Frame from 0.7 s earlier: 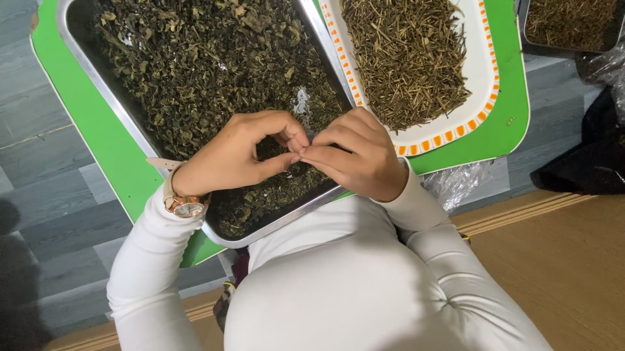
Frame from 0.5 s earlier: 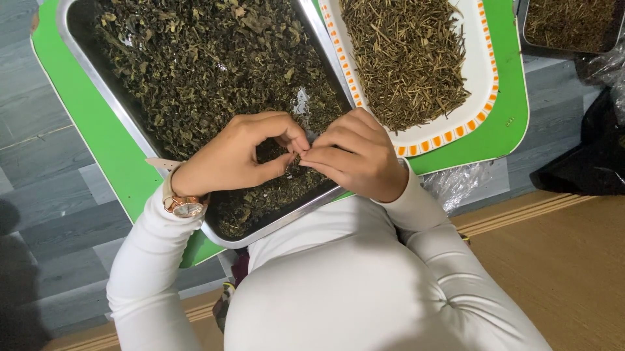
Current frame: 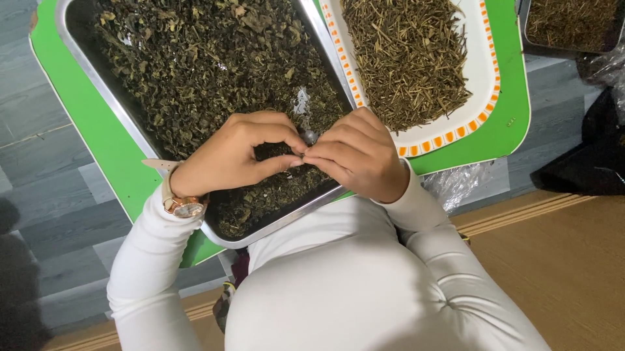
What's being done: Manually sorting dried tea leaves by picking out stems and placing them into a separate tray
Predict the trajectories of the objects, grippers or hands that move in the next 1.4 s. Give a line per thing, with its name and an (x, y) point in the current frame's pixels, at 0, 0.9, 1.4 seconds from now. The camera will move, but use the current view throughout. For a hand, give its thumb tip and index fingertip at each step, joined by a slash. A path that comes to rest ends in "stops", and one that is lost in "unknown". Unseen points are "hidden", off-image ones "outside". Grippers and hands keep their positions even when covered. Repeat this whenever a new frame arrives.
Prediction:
left hand: (294, 160)/(301, 156) (294, 147)/(296, 152) (295, 150)/(296, 155)

